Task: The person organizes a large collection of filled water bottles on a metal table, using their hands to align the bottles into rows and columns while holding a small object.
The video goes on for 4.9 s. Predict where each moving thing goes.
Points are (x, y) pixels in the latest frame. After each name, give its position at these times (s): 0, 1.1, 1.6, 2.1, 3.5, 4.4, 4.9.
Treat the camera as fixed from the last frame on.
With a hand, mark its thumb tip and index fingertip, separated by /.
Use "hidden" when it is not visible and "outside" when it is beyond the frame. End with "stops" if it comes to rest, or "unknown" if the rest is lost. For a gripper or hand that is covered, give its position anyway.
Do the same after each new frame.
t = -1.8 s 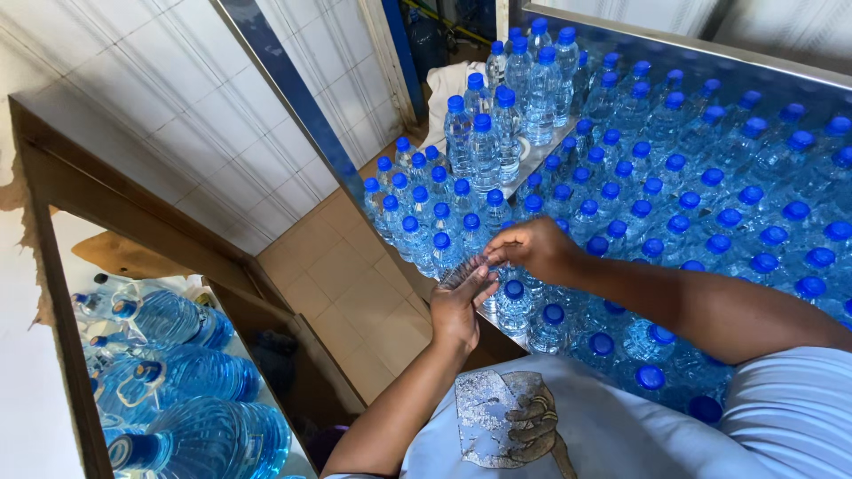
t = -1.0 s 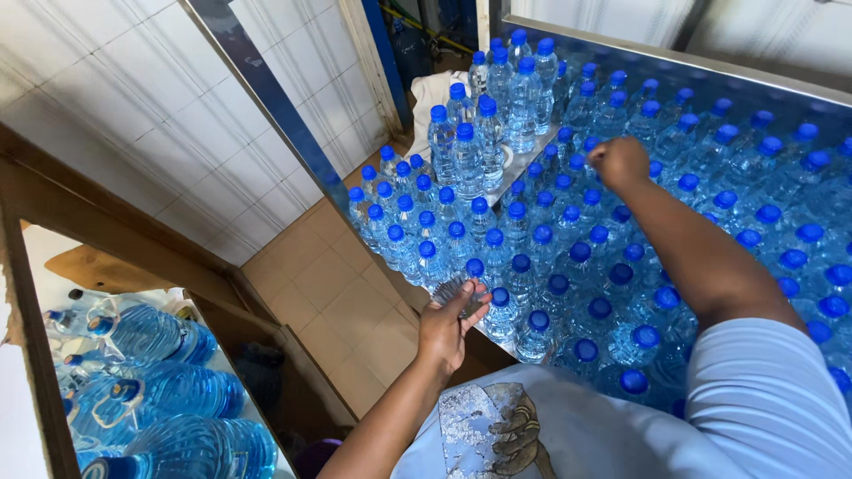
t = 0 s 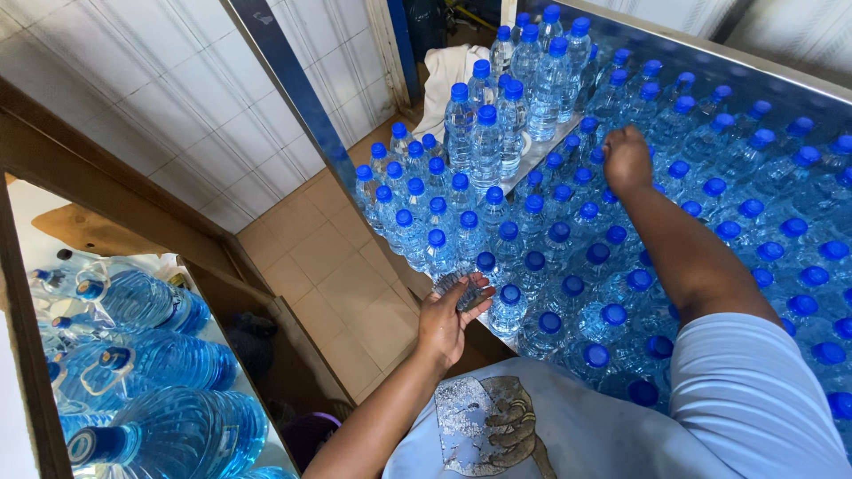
stack of clear plastic cap seals: (459, 290) (440, 286) (447, 290) (451, 288) (450, 305) (425, 279) (485, 265)
left hand: (464, 277)/(477, 274) (458, 274)/(457, 268) (468, 279)/(466, 275) (469, 276)/(467, 277) (464, 296)/(467, 295) (437, 269)/(440, 268) (509, 285)/(511, 276)
right hand: (603, 148)/(608, 146) (549, 161)/(552, 153) (472, 276)/(473, 280) (482, 270)/(480, 266) (586, 144)/(617, 116) (591, 148)/(621, 121) (587, 294)/(595, 246)

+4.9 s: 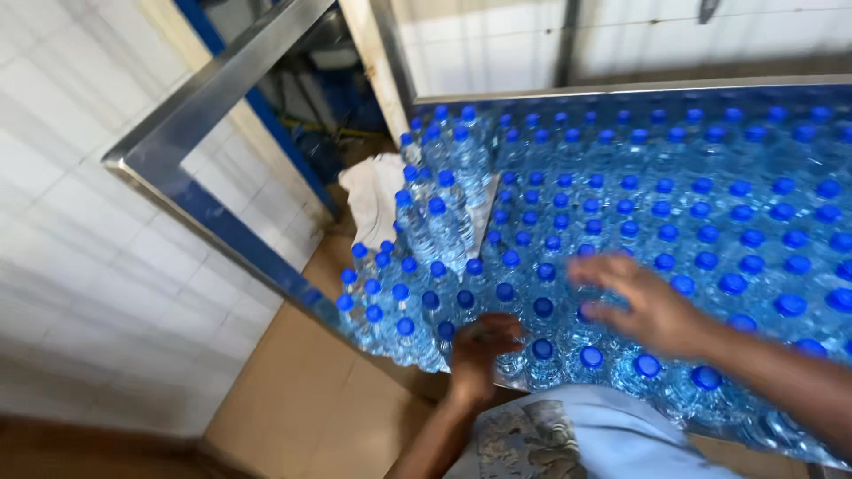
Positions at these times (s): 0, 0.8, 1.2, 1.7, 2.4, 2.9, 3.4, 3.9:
stack of clear plastic cap seals: (487, 333) (685, 353) (733, 378) (650, 373) (492, 316) (495, 290) (492, 287) (491, 281)
left hand: (517, 339)/(514, 329) (729, 366)/(716, 358) (770, 389)/(767, 381) (682, 376)/(682, 373) (511, 311)/(512, 309) (497, 287)/(505, 280) (496, 287)/(502, 278) (497, 282)/(503, 273)
right hand: (586, 311)/(567, 269) (722, 363)/(727, 367) (778, 386)/(782, 367) (746, 394)/(722, 372) (539, 238)/(537, 237) (524, 261)/(536, 251) (523, 255)/(536, 243) (549, 259)/(543, 240)

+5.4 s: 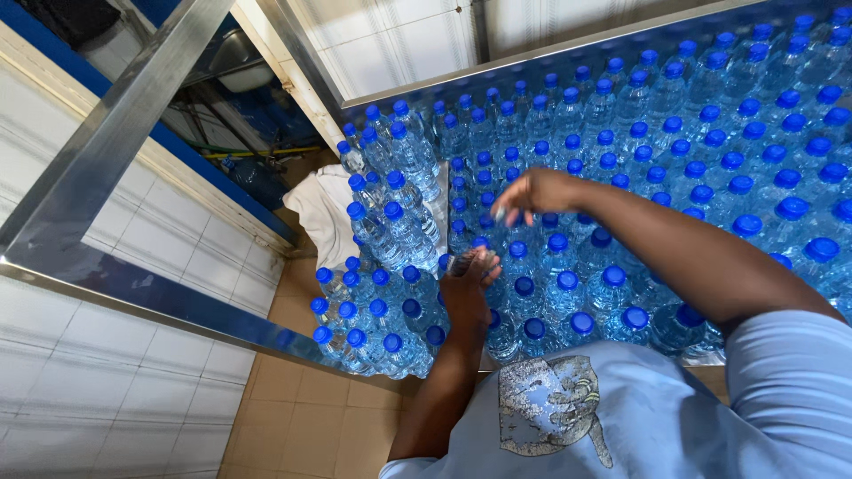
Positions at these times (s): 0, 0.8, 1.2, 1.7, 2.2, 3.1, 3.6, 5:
stack of clear plastic cap seals: (467, 263) (471, 269) (476, 267) (528, 262) (626, 285) (729, 281) (641, 290) (452, 274)
left hand: (485, 253)/(483, 250) (482, 262)/(483, 255) (475, 262)/(482, 252) (535, 256)/(541, 248) (640, 282)/(647, 281) (764, 280)/(756, 274) (677, 292)/(663, 281) (455, 274)/(458, 265)
right hand: (512, 203)/(490, 209) (517, 190)/(517, 184) (495, 227)/(510, 193) outside outside (810, 302)/(800, 263) (667, 278)/(666, 269) (505, 175)/(505, 169)

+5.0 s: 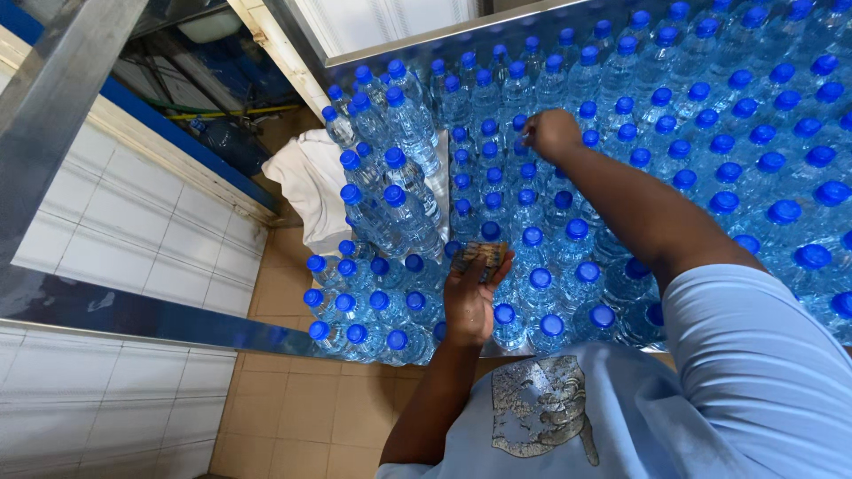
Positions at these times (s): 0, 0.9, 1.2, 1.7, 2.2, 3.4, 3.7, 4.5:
stack of clear plastic cap seals: (481, 257) (481, 261) (473, 252) (475, 248) (477, 246) (506, 250) (503, 248) (494, 247)
left hand: (484, 257)/(486, 247) (482, 254)/(486, 252) (479, 247)/(477, 248) (486, 236)/(484, 240) (497, 235)/(489, 235) (523, 238)/(521, 240) (522, 237)/(521, 239) (513, 234)/(509, 234)
right hand: (524, 142)/(524, 135) (497, 174)/(512, 146) (495, 248)/(487, 232) (505, 216)/(501, 210) (490, 222)/(487, 216) (518, 124)/(516, 118) (517, 113)/(519, 115) (496, 150)/(510, 119)

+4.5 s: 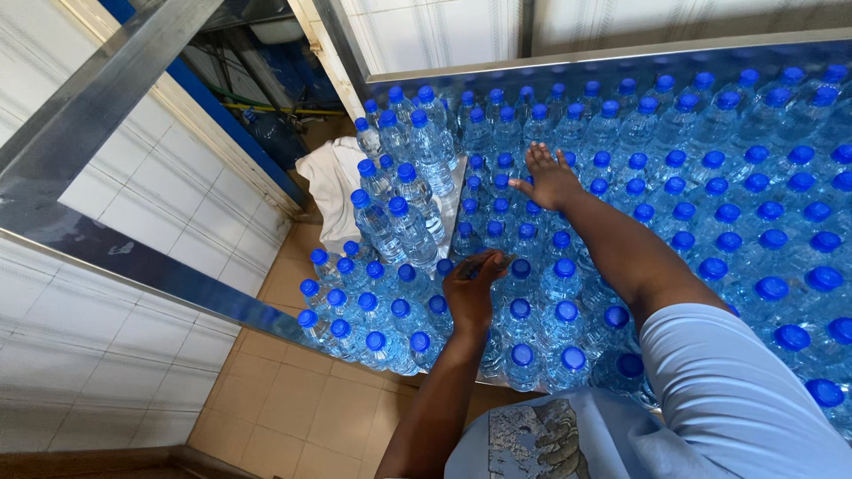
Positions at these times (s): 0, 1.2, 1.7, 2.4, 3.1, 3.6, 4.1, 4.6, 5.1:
single clear plastic cap seal: hidden hidden hidden hidden hidden (496, 255) (574, 200) hidden hidden
right hand: (507, 179)/(526, 153) (523, 268)/(507, 273) (555, 236)/(552, 229) (556, 251)/(550, 240) (502, 266)/(498, 261) (505, 259)/(502, 253) (566, 207)/(568, 205) (564, 209)/(565, 202) (539, 247)/(550, 211)

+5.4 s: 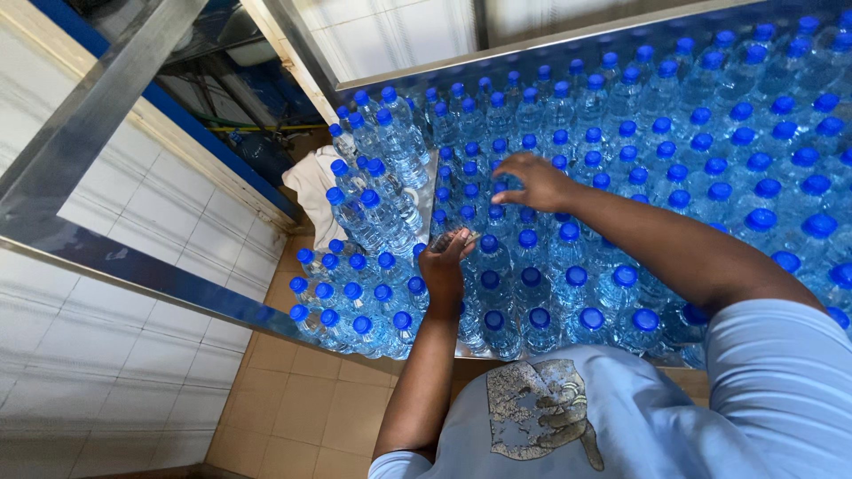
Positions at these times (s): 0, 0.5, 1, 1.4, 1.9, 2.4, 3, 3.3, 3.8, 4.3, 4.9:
single clear plastic cap seal: hidden hidden hidden (467, 228) (470, 235) (530, 155) hidden hidden hidden hidden hidden
single clear plastic cap seal: hidden hidden hidden hidden hidden hidden hidden hidden hidden (461, 227) (471, 193)
right hand: (494, 202)/(493, 176) (470, 226)/(466, 226) (468, 231)/(463, 230) (470, 220)/(465, 217) (479, 228)/(471, 233) (526, 159)/(525, 157) (508, 164)/(511, 153) (495, 188)/(511, 156) (465, 233)/(461, 230) (467, 220)/(465, 220) (486, 191)/(469, 188)

